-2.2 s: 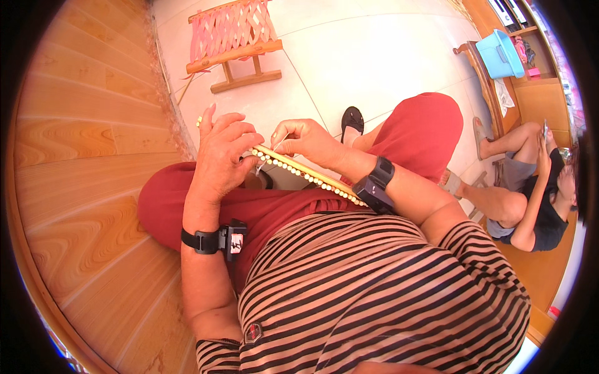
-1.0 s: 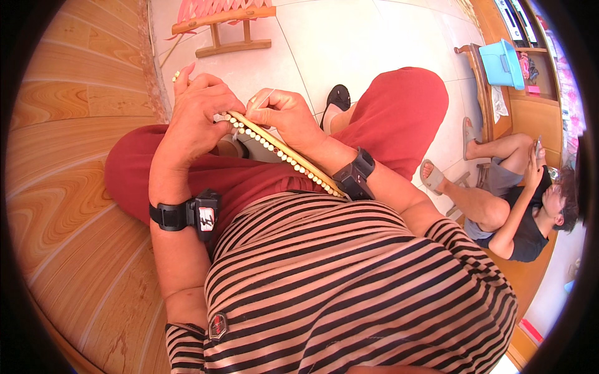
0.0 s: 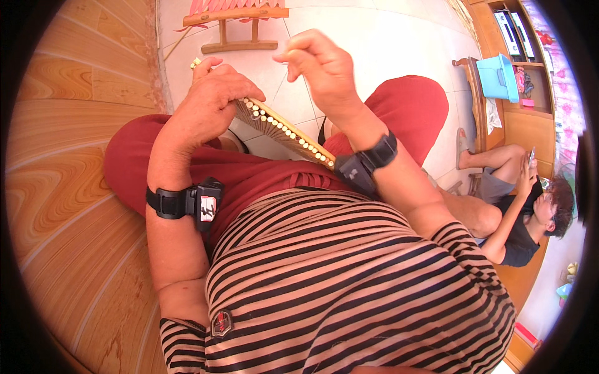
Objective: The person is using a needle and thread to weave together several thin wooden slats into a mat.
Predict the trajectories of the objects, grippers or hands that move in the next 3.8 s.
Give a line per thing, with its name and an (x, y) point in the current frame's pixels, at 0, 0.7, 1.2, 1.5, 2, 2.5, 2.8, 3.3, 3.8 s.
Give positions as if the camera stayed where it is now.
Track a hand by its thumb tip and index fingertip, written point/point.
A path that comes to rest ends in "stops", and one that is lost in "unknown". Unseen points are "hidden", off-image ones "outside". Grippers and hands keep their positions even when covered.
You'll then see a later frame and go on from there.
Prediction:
mat of thin wooden slats: (267, 125) (280, 131) (275, 135) (276, 134) (285, 116) (269, 101) (277, 80) (253, 70) (255, 78)
metal needle with thread: (281, 58) (268, 72) (262, 79) hidden hidden hidden hidden (310, 54) (288, 48)
left hand: (221, 101)/(256, 98) (249, 114)/(269, 103) (251, 119)/(262, 110) (262, 123)/(266, 110) (255, 107)/(251, 82) (329, 109)/(267, 91) (314, 95)/(273, 57) (231, 59)/(231, 36) (239, 50)/(234, 42)
right hand: (293, 49)/(291, 55) (276, 67)/(278, 67) (270, 84)/(274, 84) (274, 80)/(276, 81) (284, 78)/(283, 81) (277, 82)/(275, 86) (281, 58)/(278, 65) (326, 47)/(320, 50) (309, 70)/(309, 76)

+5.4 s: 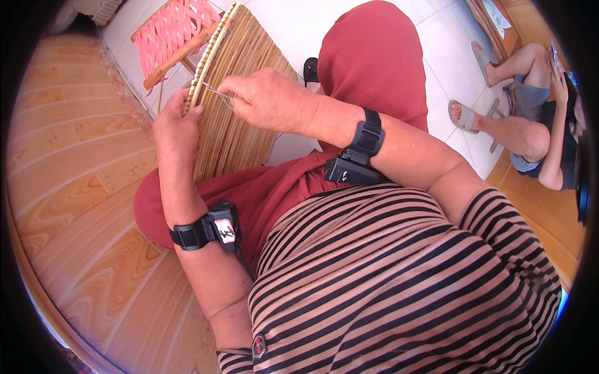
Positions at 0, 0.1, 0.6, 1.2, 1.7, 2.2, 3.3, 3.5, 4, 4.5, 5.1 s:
mat of thin wooden slats: (236, 117) (236, 117) (235, 118) (234, 117) (233, 118) (237, 117) (180, 95) (186, 89) stops
left hand: (199, 107)/(195, 89) (200, 106)/(196, 90) (201, 106)/(191, 85) (199, 105)/(189, 81) (198, 109)/(188, 85) (202, 105)/(193, 82) (228, 152)/(228, 130) (219, 152)/(215, 133) (213, 146)/(217, 112) (215, 143)/(218, 112) (211, 141)/(215, 111)

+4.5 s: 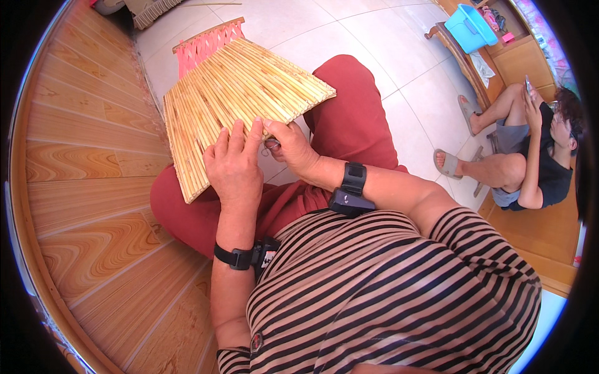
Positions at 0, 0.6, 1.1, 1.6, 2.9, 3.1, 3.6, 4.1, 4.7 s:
mat of thin wooden slats: (236, 97) (234, 95) (232, 89) (227, 94) (255, 149) (258, 149) (265, 148) (260, 144) (253, 143)
metal needle with thread: hidden hidden (265, 140) hidden (239, 144) (244, 143) (257, 142) (271, 140) (248, 146)
left hand: (246, 145)/(257, 120) (244, 143)/(254, 119) (250, 162)/(253, 142) (222, 140)/(228, 130) (230, 147)/(230, 139) (236, 146)/(234, 139) (243, 140)/(233, 142) (232, 151)/(225, 152) (241, 155)/(244, 151)
right hand: (266, 119)/(258, 131) (265, 118)/(266, 130) (266, 121)/(262, 127) (296, 130)/(301, 123) (240, 144)/(241, 142) (247, 141)/(247, 139) (249, 142)/(252, 138) (290, 136)/(289, 135) (250, 146)/(251, 146)

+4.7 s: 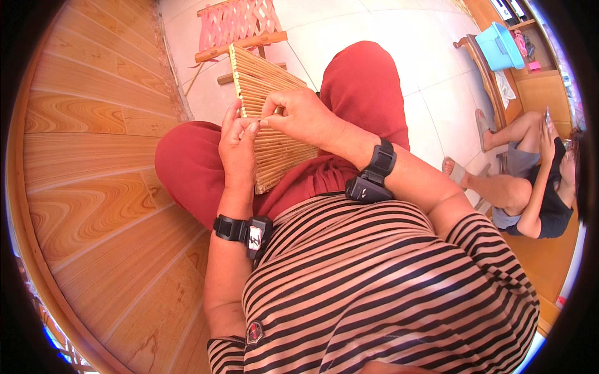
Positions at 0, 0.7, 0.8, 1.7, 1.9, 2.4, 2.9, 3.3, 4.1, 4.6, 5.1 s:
mat of thin wooden slats: (271, 114) (267, 117) (267, 117) (272, 123) (270, 119) (254, 92) (266, 91) (272, 86) (277, 89) stops
metal needle with thread: (266, 116) (275, 98) (274, 98) (273, 114) (255, 121) (254, 103) (261, 100) (265, 92) (271, 96) stops
left hand: (256, 124)/(260, 122) (239, 119)/(239, 119) (245, 117)/(240, 120) (250, 135)/(243, 131) (259, 144)/(254, 133) (244, 118)/(233, 108) (243, 106)/(231, 104) (248, 92)/(237, 88) (254, 95)/(238, 100) stops
right hand: (269, 116)/(270, 116) (277, 82)/(279, 97) (275, 85)/(278, 102) (281, 99)/(282, 108) (270, 118)/(272, 120) (277, 107)/(268, 104) (277, 98)/(268, 94) (277, 100)/(264, 89) (283, 103)/(268, 90) stops

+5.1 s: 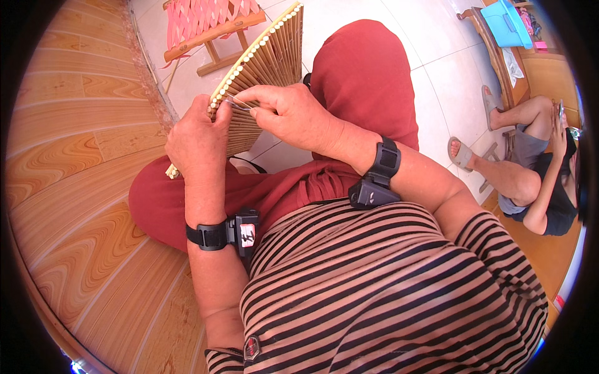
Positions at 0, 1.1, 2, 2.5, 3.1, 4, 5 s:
mat of thin wooden slats: (251, 90) (254, 93) (252, 95) (243, 99) (177, 45) (226, 60) (222, 59)
left hand: (225, 102)/(208, 110) (230, 106)/(215, 112) (228, 106)/(212, 115) (229, 109)/(214, 116) (168, 154)/(137, 161) (199, 114)/(239, 113) (224, 106)/(255, 122)
right hand: (257, 112)/(238, 98) (251, 108)/(240, 102) (245, 104)/(239, 103) (238, 98)/(245, 105) (213, 161)/(213, 157) (267, 87)/(259, 111) (250, 88)/(243, 107)

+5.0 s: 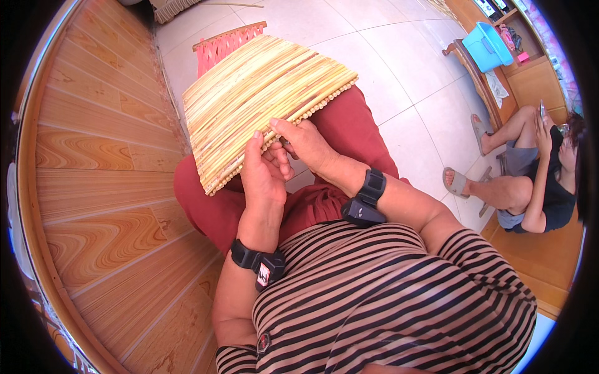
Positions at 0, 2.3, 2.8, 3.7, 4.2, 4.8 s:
mat of thin wooden slats: (255, 97) (243, 108) (289, 116) (279, 131) (277, 126) (272, 123)
left hand: (253, 133)/(276, 146) (236, 151)/(243, 137) (204, 170)/(214, 139) (188, 167)/(198, 160) (187, 169)/(194, 160) (184, 169)/(190, 158)
right hand: (274, 119)/(267, 134) (312, 128)/(305, 128) (296, 186)/(273, 166) (194, 154)/(186, 148) (182, 163)/(181, 161) (175, 164)/(175, 163)

